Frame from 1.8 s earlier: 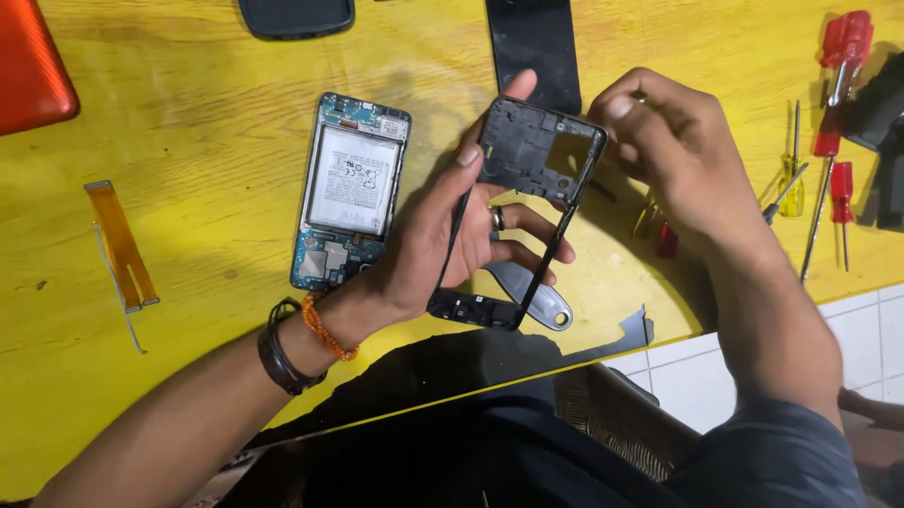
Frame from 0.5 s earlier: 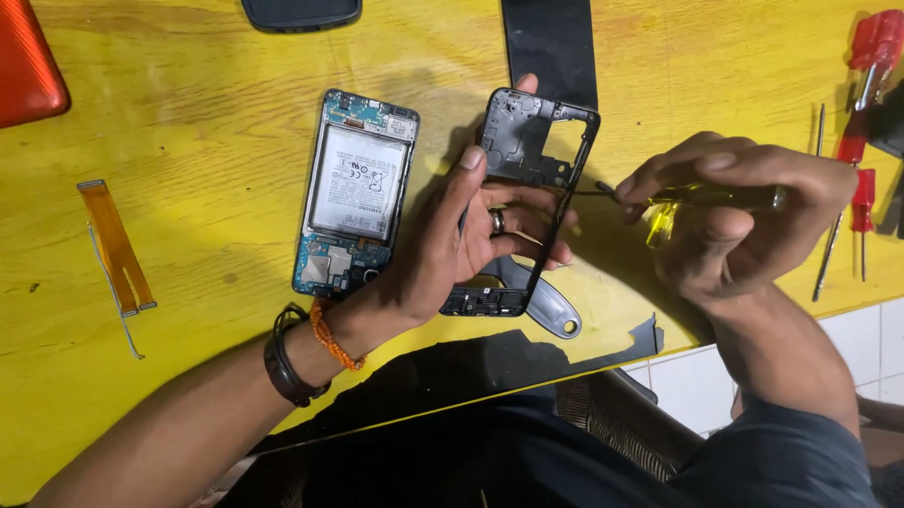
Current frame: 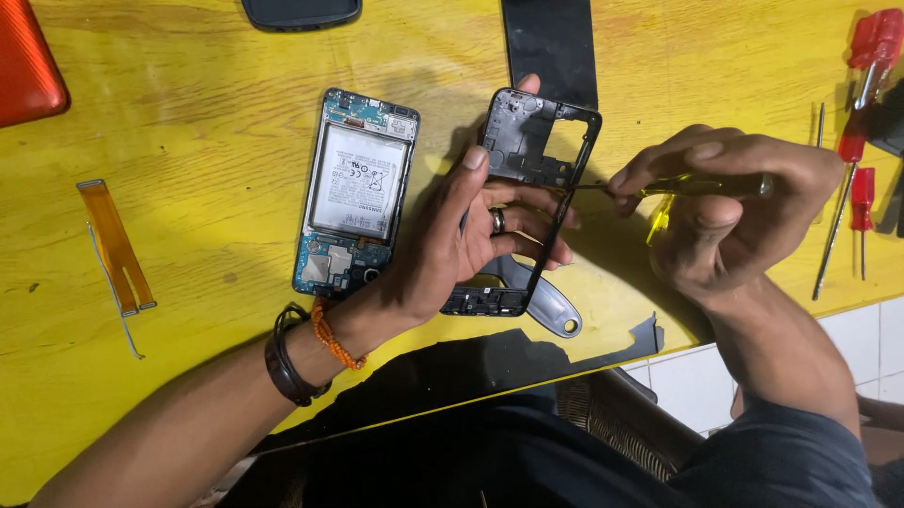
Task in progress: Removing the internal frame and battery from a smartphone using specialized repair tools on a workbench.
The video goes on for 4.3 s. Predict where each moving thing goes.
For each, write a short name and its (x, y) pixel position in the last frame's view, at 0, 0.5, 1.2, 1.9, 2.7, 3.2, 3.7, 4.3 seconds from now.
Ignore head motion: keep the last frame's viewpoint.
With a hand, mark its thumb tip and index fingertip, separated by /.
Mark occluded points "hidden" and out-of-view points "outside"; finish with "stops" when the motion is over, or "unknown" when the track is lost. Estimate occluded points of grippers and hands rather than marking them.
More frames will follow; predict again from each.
black plastic phone midframe: (523, 202) (523, 201) (522, 201) (522, 203) (189, 124) (209, 113) (225, 105) (235, 101)
yellow-handled screwdriver: (678, 185) (679, 183) (679, 182) (693, 189) (761, 167) (730, 146) (742, 153) (790, 154)
left hand: (480, 156)/(519, 89) (480, 155)/(523, 86) (481, 154)/(520, 87) (481, 155)/(519, 88) (350, 138)/(318, 94) unknown
right hand: (713, 201)/(712, 151) (720, 202)/(716, 150) (718, 198)/(708, 147) (719, 196)/(703, 198) (855, 188)/(757, 143) (792, 145)/(721, 135) (820, 141)/(775, 106) (863, 132)/(816, 108)

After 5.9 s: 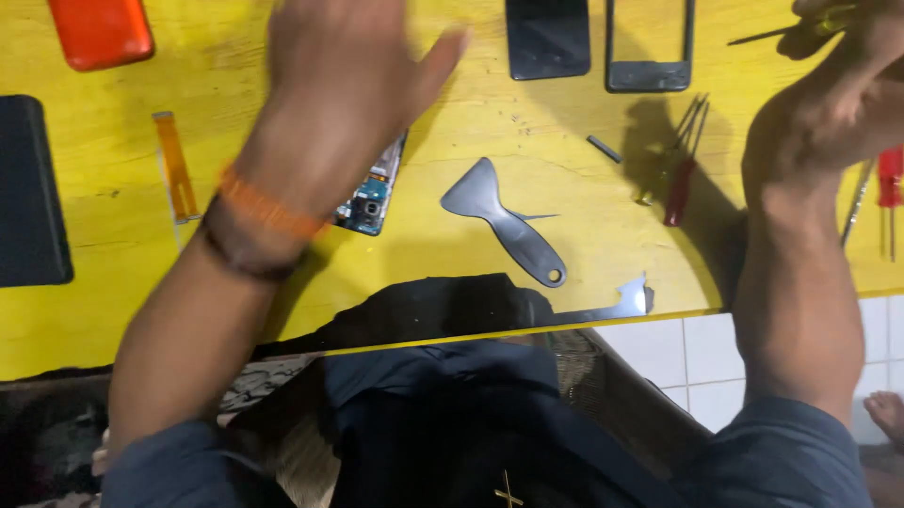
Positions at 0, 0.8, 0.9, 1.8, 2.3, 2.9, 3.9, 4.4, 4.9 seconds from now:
opened smartphone body with battery: (376, 176) (373, 133) (376, 134) (338, 124) (333, 121) (337, 120) (335, 128) (355, 130) (358, 132)
yellow-handled screwdriver: (826, 24) (788, 48) (785, 54) (738, 90) (744, 84) (721, 62) (565, 78) (497, 85) (489, 117)
blue phone motherboard with cameras: (363, 206) hidden hidden (313, 59) (323, 64) (321, 61) (321, 74) (343, 78) (351, 81)
left hand: (457, 35)/(398, 6) (383, 180)/(349, 78) (381, 186)/(362, 85) (384, 151)/(414, 149) (443, 139)/(459, 83) (453, 121)/(476, 76) (307, 123)/(305, 46) (341, 127)/(316, 35) (339, 126)/(323, 52)
right hand: (885, 16)/(812, 13) (842, 26)/(772, 36) (837, 30)/(770, 44) (804, 68)/(737, 92) (818, 55)/(728, 73) (773, 15)/(771, 8) (729, 57)/(684, 78) (508, 55)/(525, 49) (493, 105)/(503, 88)

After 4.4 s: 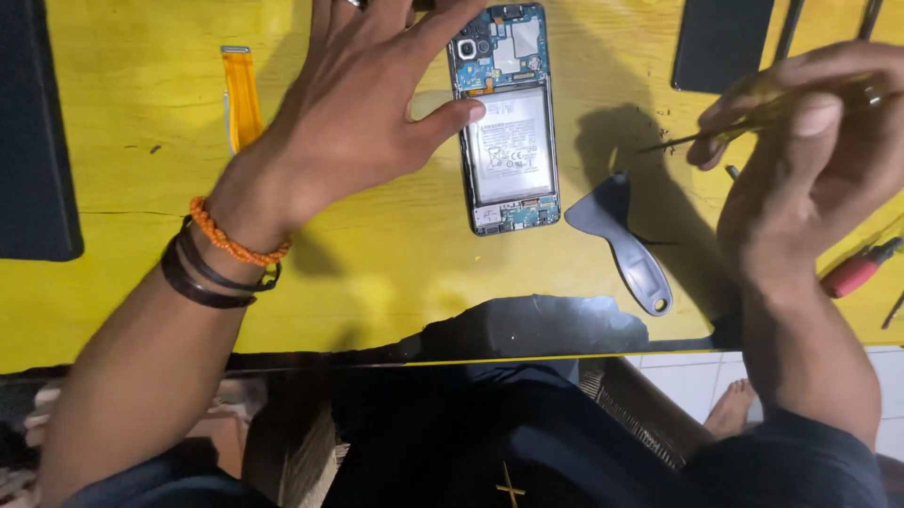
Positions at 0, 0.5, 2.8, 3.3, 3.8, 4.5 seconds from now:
yellow-handled screwdriver: (756, 119) (722, 150) (576, 211) (570, 219) (549, 209) (554, 205)
left hand: (478, 108)/outside (478, 107)/(492, 12) unknown
right hand: (829, 99)/(796, 80) (757, 145)/(740, 117) (552, 217)/(569, 195) (564, 221)/(551, 195) (567, 238)/(563, 193) (576, 215)/(580, 195)

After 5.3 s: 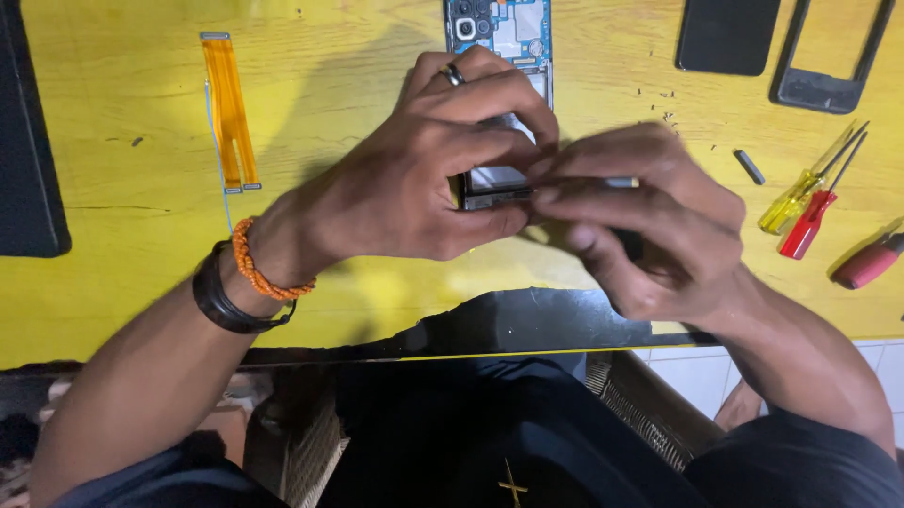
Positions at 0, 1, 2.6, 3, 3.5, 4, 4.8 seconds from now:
opened smartphone body with battery: (500, 99) (504, 110) (505, 103) (508, 114) (500, 116) (515, 114) (508, 109)
yellow-handled screwdriver: (548, 198) (545, 201) (613, 162) (841, 79) (790, 19) (869, 41) (807, 56)
blue phone motherboard with cameras: (499, 28) (498, 27) (500, 26) (510, 24) (484, 25) (520, 30) (506, 27)
left hand: (544, 221)/(543, 186) (495, 229)/(548, 151) (543, 216)/(533, 192) (556, 158)/(546, 151) (610, 144)/(628, 110) (509, 62)/(534, 32) (493, 122)/outside
right hand: (554, 236)/(558, 203) (557, 232)/(571, 198) (656, 151)/(702, 122) outside outside outside (895, 21)/outside

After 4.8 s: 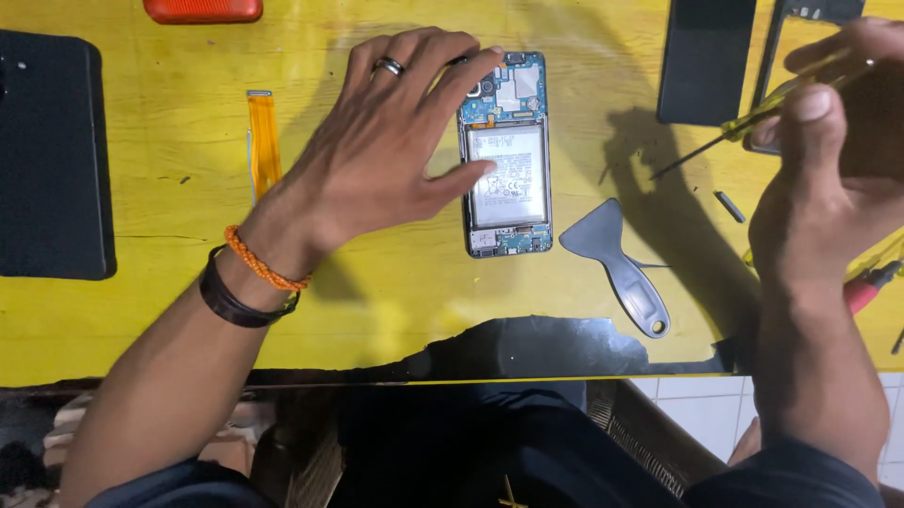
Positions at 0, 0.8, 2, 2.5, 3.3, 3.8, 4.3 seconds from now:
opened smartphone body with battery: (506, 155) (504, 155) (512, 156) (514, 151) (507, 154) (511, 152) (523, 163)
yellow-handled screwdriver: (756, 116) (759, 113) (858, 108) (851, 90) hidden hidden (860, 102)
blue phone motherboard with cameras: (503, 89) (501, 88) (511, 89) (511, 85) (505, 87) (511, 83) (562, 115)
left hand: (492, 167)/(494, 59) (483, 130)/(493, 119) (468, 128)/(470, 114) (479, 131)/(495, 68) (494, 71)/(498, 31) (510, 60)/(517, 50) (561, 96)/(567, 80)
right hand: (820, 91)/(843, 45) (832, 65)/(836, 34) outside (900, 54)/outside (794, 50)/(772, 41) (790, 44)/(764, 49) (620, 141)/(628, 101)

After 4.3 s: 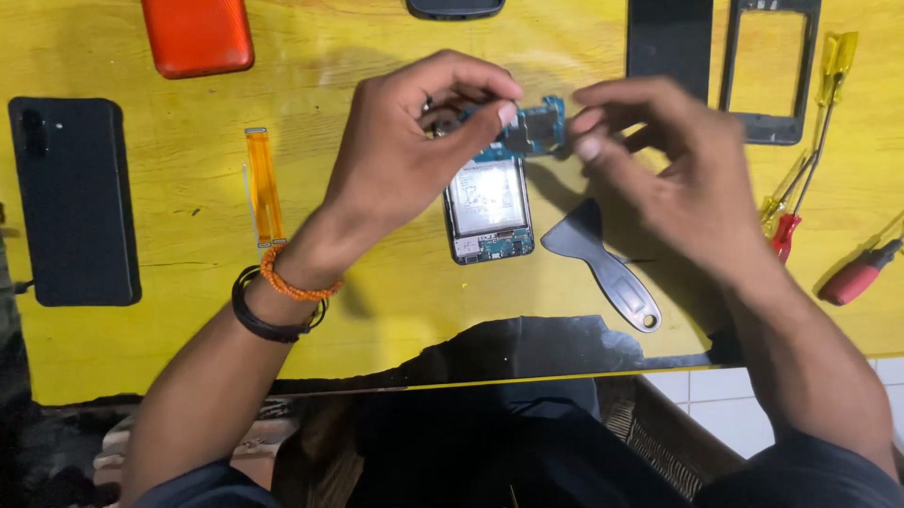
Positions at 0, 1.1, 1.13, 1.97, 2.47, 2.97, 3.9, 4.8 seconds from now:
yellow-handled screwdriver: (831, 87) (831, 87) (831, 87) (831, 87) (831, 87) (831, 87) hidden (509, 92)
blue phone motherboard with cameras: (520, 128) (623, 39) (616, 42) (593, 41) stops
left hand: (512, 112)/(516, 97) (449, 150)/(452, 84) (447, 151)/(450, 86) (422, 132)/(438, 135) (442, 145)/(446, 112) (466, 265)/(480, 111) (474, 266)/(480, 100) (473, 268)/(477, 106)
right hand: (582, 147)/(585, 109) (659, 28)/(660, 41) (652, 27)/(652, 42) (610, 94)/(592, 69) (635, 170)/(648, 161) (824, 151)/(856, 147) unknown

